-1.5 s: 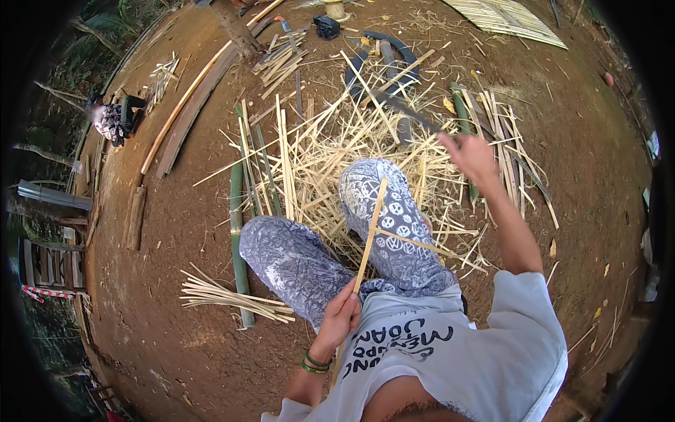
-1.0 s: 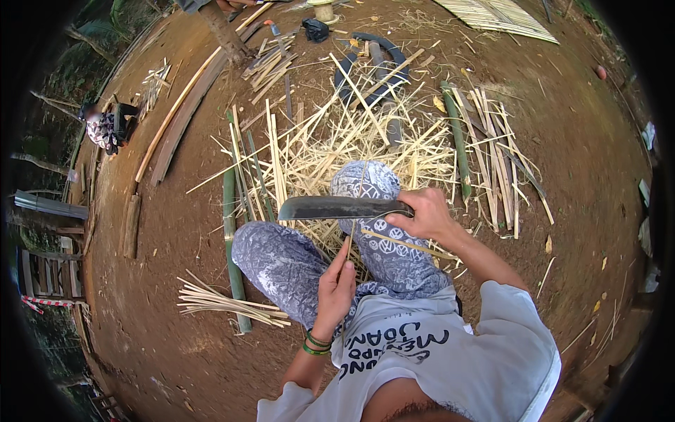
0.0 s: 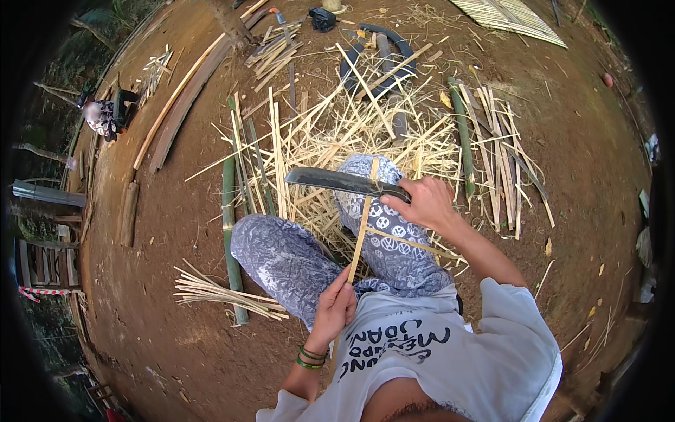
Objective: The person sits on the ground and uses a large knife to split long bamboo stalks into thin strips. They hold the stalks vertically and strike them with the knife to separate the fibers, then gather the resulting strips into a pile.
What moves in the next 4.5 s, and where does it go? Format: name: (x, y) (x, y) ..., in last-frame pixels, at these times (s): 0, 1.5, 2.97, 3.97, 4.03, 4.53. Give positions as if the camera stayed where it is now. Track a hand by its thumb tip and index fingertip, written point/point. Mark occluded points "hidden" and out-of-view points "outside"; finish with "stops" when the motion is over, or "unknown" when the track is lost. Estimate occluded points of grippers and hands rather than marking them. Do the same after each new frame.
large knife with wooden handle: (361, 186) (343, 41) (359, 205) (437, 102) (437, 108) (365, 196)
thin bamboo strip with green back: (352, 272) (283, 247) hidden (344, 277) (344, 275) (361, 264)
left hand: (350, 288)/(351, 267) (293, 259)/(283, 230) unknown
right hand: (385, 204)/(403, 196) (345, 104)/(349, 114) (381, 218)/(405, 207) (456, 136)/(461, 152) (452, 144)/(457, 160) (386, 212)/(409, 206)

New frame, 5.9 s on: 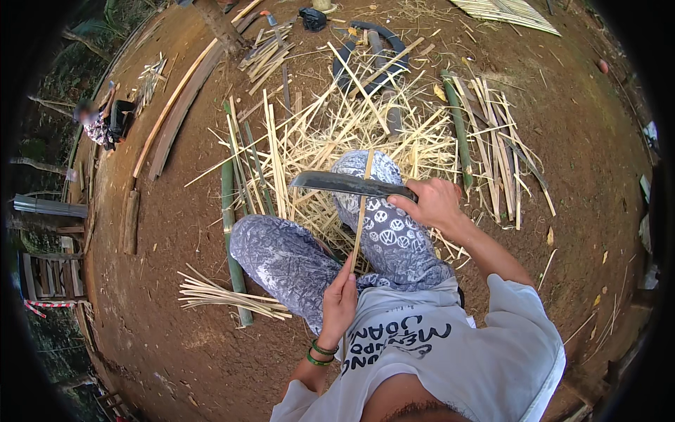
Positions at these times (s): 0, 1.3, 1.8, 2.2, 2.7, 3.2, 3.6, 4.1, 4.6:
large knife with wooden handle: (367, 187) (389, 125) (362, 203) (361, 197) (373, 132) (356, 219) (368, 194) (394, 120) (387, 93)
thin bamboo strip with green back: (353, 262) (357, 261) (353, 255) (354, 255) (343, 251) (351, 254) (360, 254) (359, 261) (362, 243)
left hand: (353, 278)/(350, 256) (355, 279)/(352, 257) (350, 268)/(352, 248) (352, 271)/(354, 250) (337, 265)/(349, 266) (348, 247)/(359, 251) (355, 255)/(364, 262) (351, 270)/(360, 279) (343, 257)/(367, 268)
right hand: (391, 202)/(411, 196) (412, 150)/(430, 160) (385, 210)/(410, 203) (386, 199)/(412, 190) (399, 168)/(409, 178) (378, 232)/(405, 218) (390, 209)/(413, 197) (416, 141)/(431, 148) (391, 143)/(402, 149)

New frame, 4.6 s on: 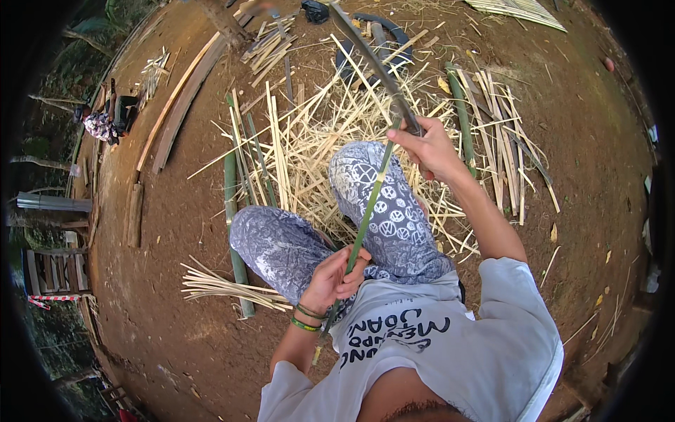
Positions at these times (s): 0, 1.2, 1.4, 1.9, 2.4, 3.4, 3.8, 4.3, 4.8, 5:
large knife with wooden handle: (387, 83) (462, 88) (451, 89) (485, 96) (442, 115) (484, 44) (493, 66) (469, 49) (412, 58) (373, 162)
thin bamboo strip with green back: (361, 234) (336, 163) (339, 172) (249, 166) (177, 162) (331, 140) (322, 124) (313, 125) (372, 169) (366, 178)
left hand: (343, 248)/(367, 260) (261, 243)/(267, 250) (258, 247)/(258, 251) (171, 254)/(144, 269) (199, 164)/(208, 137) (261, 225)/(257, 216) (245, 221)/(243, 222) (286, 232)/(280, 225) (351, 249)/(361, 239) (363, 226)/(372, 217)
right hand: (391, 133)/(403, 140) (451, 91)/(445, 92) (445, 93)/(439, 95) (464, 88)/(459, 92) (426, 122)/(417, 123) (459, 39)/(449, 35) (454, 62)/(455, 61) (429, 66)/(424, 62) (408, 99)/(411, 92) (395, 185)/(404, 157)

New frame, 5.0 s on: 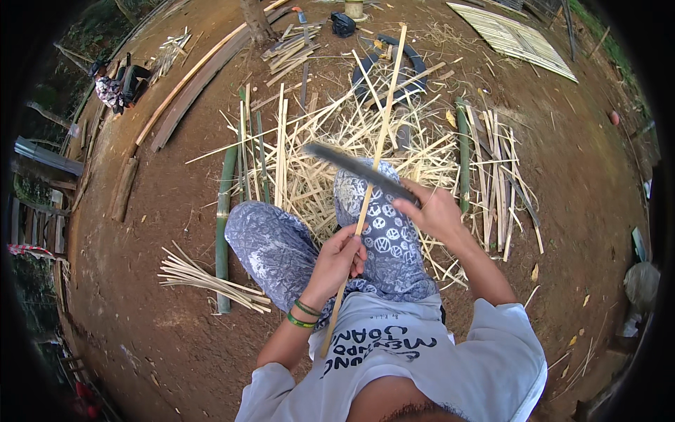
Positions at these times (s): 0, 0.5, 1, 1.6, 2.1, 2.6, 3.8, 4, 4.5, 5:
large knife with wooden handle: (378, 179) (369, 197) (359, 209) (359, 211) (356, 209) (364, 190) (381, 172) (356, 206) (358, 198) (357, 205)
thin bamboo strip with green back: (368, 193) (372, 200) (370, 198) (375, 189) (367, 193) (369, 190) (374, 229) (373, 184) (378, 182) (376, 187)
left hand: (358, 239)/(368, 231) (356, 246)/(366, 242) (348, 261)/(357, 253) (358, 245)/(367, 236) (348, 260)/(355, 250) (350, 253)/(357, 244) (349, 287)/(356, 278) (361, 237)/(369, 239) (362, 229)/(371, 223) (356, 248)/(363, 237)
right hand: (395, 204)/(407, 179) (388, 218)/(408, 181) (381, 225)/(397, 183) (380, 228)/(397, 182) (381, 225)/(397, 177) (383, 211)/(400, 170) (395, 200)/(416, 170) (381, 222)/(398, 175) (381, 216)/(396, 172) (378, 222)/(399, 178)

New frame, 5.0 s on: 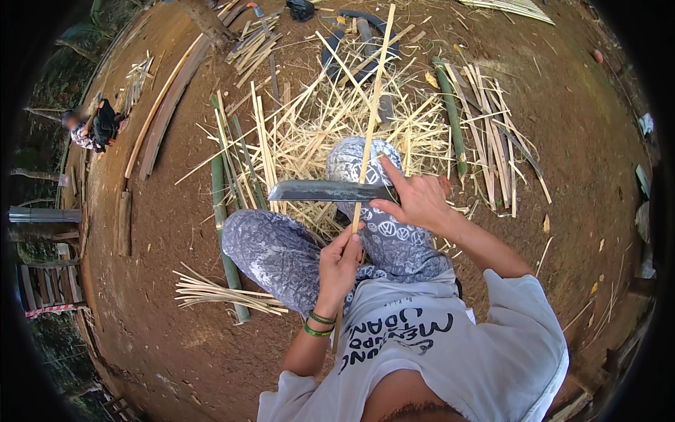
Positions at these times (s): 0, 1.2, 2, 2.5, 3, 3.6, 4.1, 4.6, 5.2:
large knife with wooden handle: (348, 192) (354, 179) (356, 169) (356, 183) (443, 83) (361, 139) (349, 180) (346, 179) (342, 187)
thin bamboo strip with green back: (364, 169) (368, 182) (359, 203) (352, 233) (363, 248) (377, 229) (362, 212) (364, 207) (359, 218)
left hand: (357, 237)/(362, 224) (360, 256)/(365, 241) (342, 275)/(347, 262) (335, 320)/(338, 307) (341, 332)/(344, 324) (376, 239)/(380, 233) (359, 192)/(373, 200) (369, 198)/(371, 207) (362, 218)/(364, 229)
right hand: (374, 206)/(387, 155) (380, 196)/(391, 149) (382, 187)/(396, 146) (381, 198)/(394, 152) (461, 122)/(462, 115) (384, 160)/(387, 137) (380, 198)/(386, 153) (369, 194)/(386, 152) (369, 202)/(382, 155)

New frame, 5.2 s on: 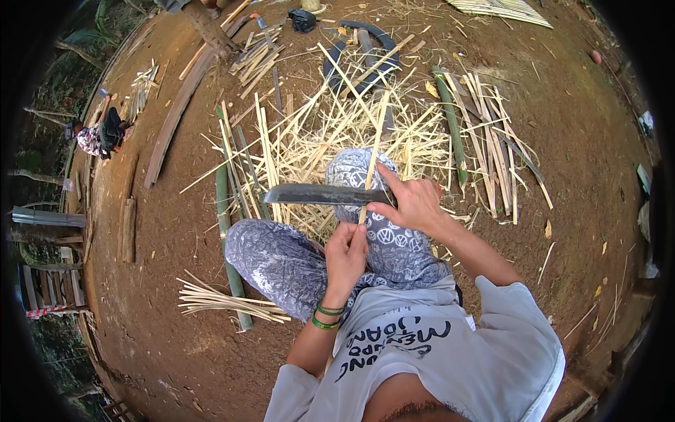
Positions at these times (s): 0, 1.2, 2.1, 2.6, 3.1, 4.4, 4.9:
large knife with wooden handle: (343, 196) (379, 125) (349, 164) (339, 93) (221, 63) (301, 52) (307, 57)
thin bamboo strip with green back: (360, 227) (349, 267) (347, 271) (320, 262) (202, 221) (294, 241) (240, 227)
left hand: (363, 227)/(364, 238) (346, 289)/(348, 297) (346, 292)/(349, 299) (317, 294)/(316, 297) (209, 267)/(204, 271) (313, 335)/(305, 336) (254, 341)/(266, 346)
right hand: (369, 211)/(381, 165) (409, 132)/(423, 111) (370, 181)/(385, 150) (348, 149)/(347, 144) (238, 117)/(243, 109) (301, 76)/(305, 77) (307, 78)/(310, 79)

